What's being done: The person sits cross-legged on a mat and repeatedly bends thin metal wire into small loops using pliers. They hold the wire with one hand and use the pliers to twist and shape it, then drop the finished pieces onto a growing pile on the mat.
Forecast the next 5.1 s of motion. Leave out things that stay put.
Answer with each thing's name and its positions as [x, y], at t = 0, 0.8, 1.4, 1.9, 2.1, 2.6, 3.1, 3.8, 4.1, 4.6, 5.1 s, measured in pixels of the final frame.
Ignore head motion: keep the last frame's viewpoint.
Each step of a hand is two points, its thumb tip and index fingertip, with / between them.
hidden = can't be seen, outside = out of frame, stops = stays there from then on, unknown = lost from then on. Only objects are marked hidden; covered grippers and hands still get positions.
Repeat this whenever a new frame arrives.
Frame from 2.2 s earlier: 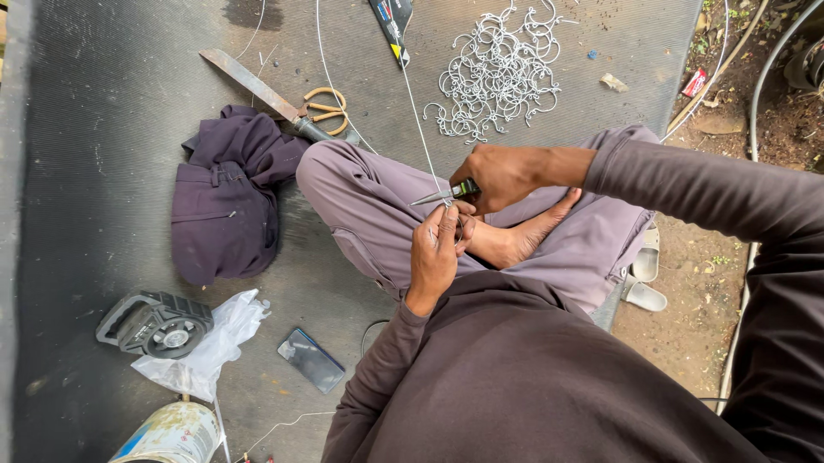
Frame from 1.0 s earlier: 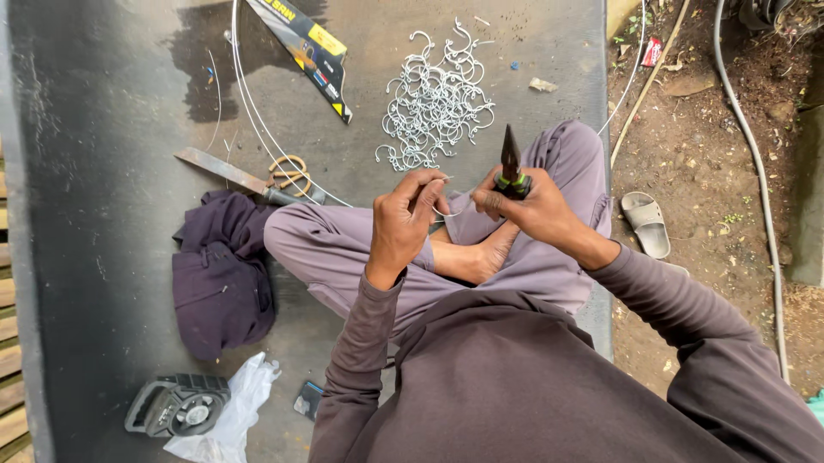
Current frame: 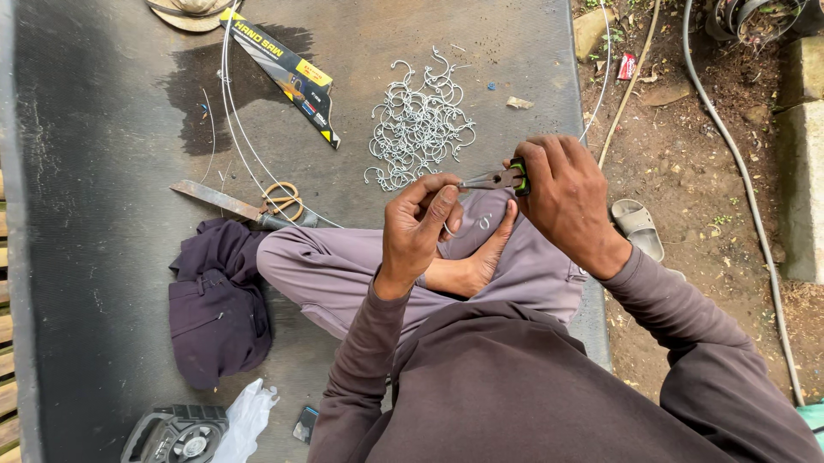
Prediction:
needle-nose pliers with green and black handles: [512, 177] [542, 299] [524, 280] [509, 223] [503, 218] [515, 206] [499, 199] [495, 183] [480, 187] [494, 176] [508, 190]
small curved wire hook: [451, 231] [460, 301] [444, 271] [468, 175] [468, 173] [474, 182] [425, 177] [450, 178] [433, 156] [457, 157] [472, 179]
left hand: [453, 194]/[462, 186] [480, 290]/[499, 285] [472, 243]/[476, 231] [455, 199]/[454, 193] [457, 187]/[454, 188] [461, 185]/[457, 206] [439, 176]/[450, 181] [431, 165]/[457, 168] [400, 149]/[426, 142] [426, 151]/[455, 148] [443, 161]/[472, 169]
right hand: [516, 181]/[521, 151] [558, 322]/[584, 322] [531, 307]/[534, 323] [498, 247]/[503, 244] [489, 235]/[498, 224] [508, 185]/[523, 183] [510, 204]/[514, 191] [473, 192]/[469, 192] [474, 192]/[480, 169] [493, 179]/[498, 153] [499, 181]/[507, 170]

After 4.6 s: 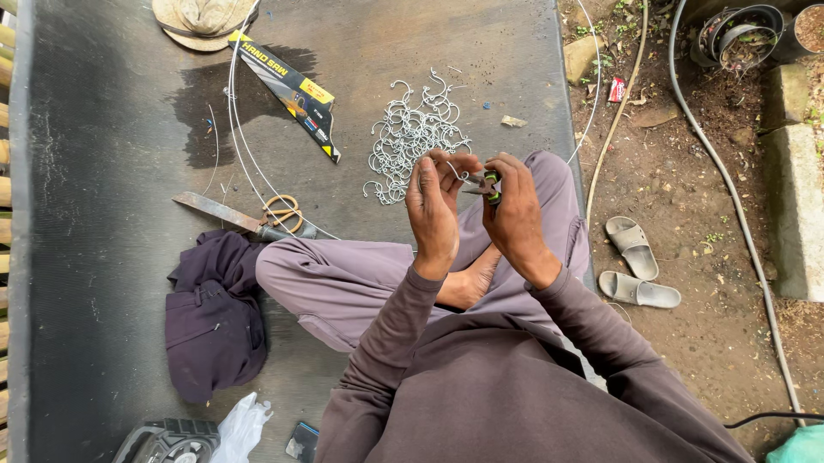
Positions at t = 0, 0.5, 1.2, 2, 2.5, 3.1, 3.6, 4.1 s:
needle-nose pliers with green and black handles: [489, 186] [502, 200] [510, 205] [524, 212] [522, 212] [524, 212] [502, 260] [510, 256]
small curved wire hook: [453, 168] [468, 189] [410, 177] hidden hidden hidden hidden hidden
long coil of thin metal wire: [236, 136] [236, 136] [236, 136] [236, 136] [195, 120] [286, 126] [323, 109] [321, 108]
left hand: [424, 161]/[451, 159] [441, 171]/[468, 179] [404, 152]/[426, 162] [270, 197]/[286, 182] [267, 196]/[275, 182] [428, 237]/[444, 223] [442, 214]/[448, 203] [445, 215]/[451, 203]
right hand: [488, 189]/[492, 164] [494, 192]/[501, 181] [494, 206]/[505, 204] [502, 207]/[498, 212] [500, 207]/[495, 214] [509, 209]/[497, 224] [509, 267]/[493, 293] [521, 262]/[513, 292]

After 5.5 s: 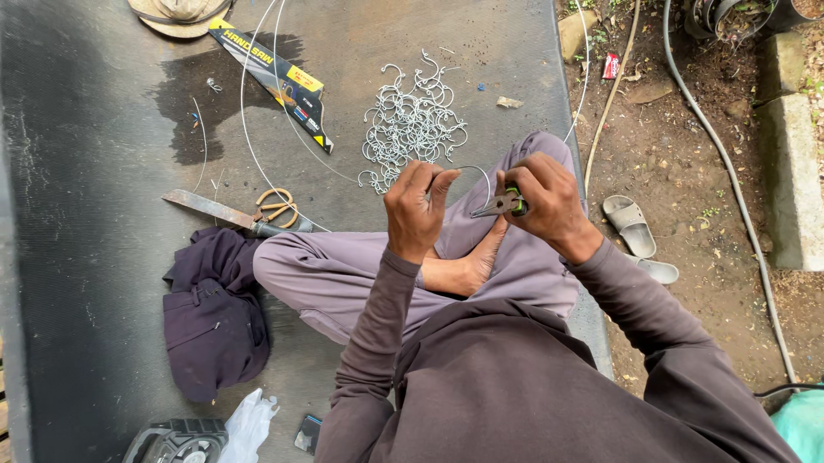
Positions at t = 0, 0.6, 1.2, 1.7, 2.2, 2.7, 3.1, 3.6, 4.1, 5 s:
needle-nose pliers with green and black handles: [509, 202] [509, 173] [516, 165] [486, 168] [484, 168] [484, 199] [480, 184] [478, 191] [477, 218] [485, 172]
long coil of thin metal wire: [294, 129] [300, 126] [299, 122] [292, 129] [292, 135] [298, 133] [299, 135] [300, 133] [309, 123] [305, 126]
left hand: [452, 170]/[449, 171] [463, 146]/[450, 181] [463, 149]/[458, 170] [448, 168]/[446, 161] [447, 176]/[443, 168] [443, 175]/[438, 147] [435, 166]/[432, 144] [417, 170]/[422, 148] [415, 177]/[423, 161] [414, 167]/[419, 144]
right hand: [497, 178]/[511, 180] [513, 133]/[520, 143] [516, 126]/[525, 138] [479, 171]/[487, 153] [487, 174]/[491, 152] [473, 225]/[481, 219] [477, 192]/[485, 162] [488, 219]/[496, 193] [517, 259]/[492, 239] [503, 173]/[506, 150]

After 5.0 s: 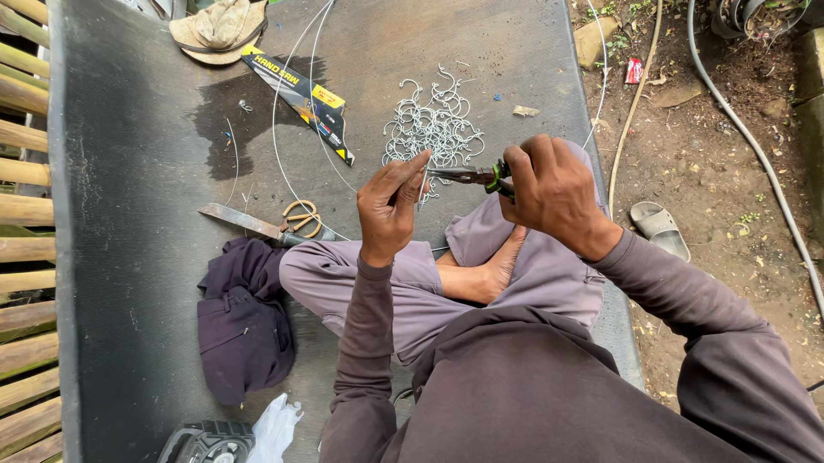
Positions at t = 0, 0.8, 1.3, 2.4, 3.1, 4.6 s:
needle-nose pliers with green and black handles: [489, 177] [478, 212] [482, 234] [515, 252] [515, 252] [443, 222]
long coil of thin metal wire: [321, 139] [314, 135] [316, 148] [330, 132] [284, 170] [270, 181]
left hand: [422, 175]/[427, 152] [421, 184]/[425, 164] [432, 181]/[425, 168] [435, 186]/[432, 186] [418, 229]/[377, 213] [408, 257]/[428, 263]
right hand: [511, 179]/[511, 156] [491, 252]/[477, 229] [496, 269]/[475, 249] [471, 137]/[466, 165] [485, 221]/[477, 225] [458, 240]/[446, 221]

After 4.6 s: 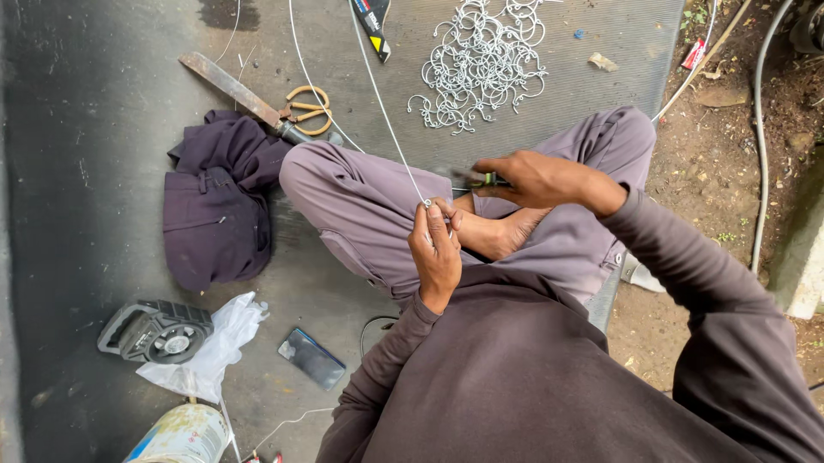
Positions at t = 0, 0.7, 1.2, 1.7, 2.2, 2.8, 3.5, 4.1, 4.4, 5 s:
needle-nose pliers with green and black handles: [484, 179] [441, 188] [443, 194] [438, 223] [523, 167] [622, 166] [642, 151] [641, 158] [639, 160] [604, 175]
long coil of thin metal wire: [381, 105] [398, 115] [396, 120] [269, 16] stops
small curved wire hook: hidden hidden hidden [449, 256] [466, 216] [503, 177] [538, 198] [540, 206] [540, 209] [520, 200]
left hand: [433, 206]/[451, 217] [436, 208]/[454, 219] [434, 212]/[453, 226] [434, 239]/[453, 245] [475, 187]/[487, 218] [516, 136]/[517, 135] [555, 155]/[563, 147] [548, 166]/[564, 161] [551, 169]/[570, 161] [540, 168]/[542, 152]
right hand: [487, 200]/[477, 174] [447, 209]/[435, 188] [456, 214]/[447, 201] [454, 235]/[452, 223] [493, 200]/[490, 194] [566, 173]/[552, 170] [614, 137]/[642, 118] [614, 145]/[647, 127] [611, 151]/[643, 128] [575, 180]/[604, 169]

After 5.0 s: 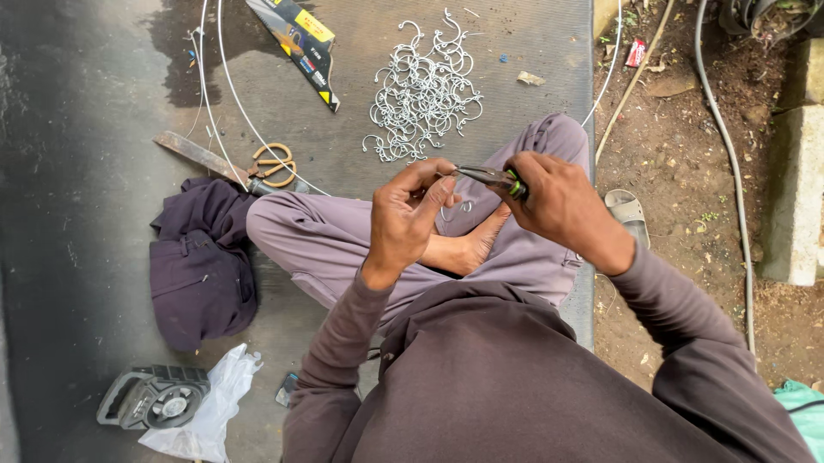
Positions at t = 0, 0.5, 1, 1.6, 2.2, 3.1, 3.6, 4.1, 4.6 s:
needle-nose pliers with green and black handles: [507, 181] [529, 254] [516, 274] [510, 213] [503, 187] [499, 170] [491, 164] [461, 168] [472, 200]
long coil of thin metal wire: [206, 96] [206, 96] [206, 96] [206, 96] [206, 96] [206, 96] [206, 96] [206, 96] [177, 116]
small curved wire hook: [447, 216] [440, 260] [418, 253] [460, 170] [465, 143] [412, 147] [449, 139] hidden hidden
left hand: [452, 185]/[453, 171] [468, 251]/[483, 228] [451, 232]/[464, 211] [447, 195]/[443, 178] [452, 152]/[445, 165] [431, 152]/[443, 157] [400, 150]/[419, 130] [210, 182]/[216, 173] [231, 183]/[243, 165]
right hand: [497, 190]/[519, 176] [539, 276]/[571, 280] [524, 298]/[520, 312] [496, 239]/[482, 218] [496, 192]/[502, 173] [479, 179]/[480, 178] [467, 170]/[468, 171] [440, 167]/[440, 166] [446, 196]/[441, 200]

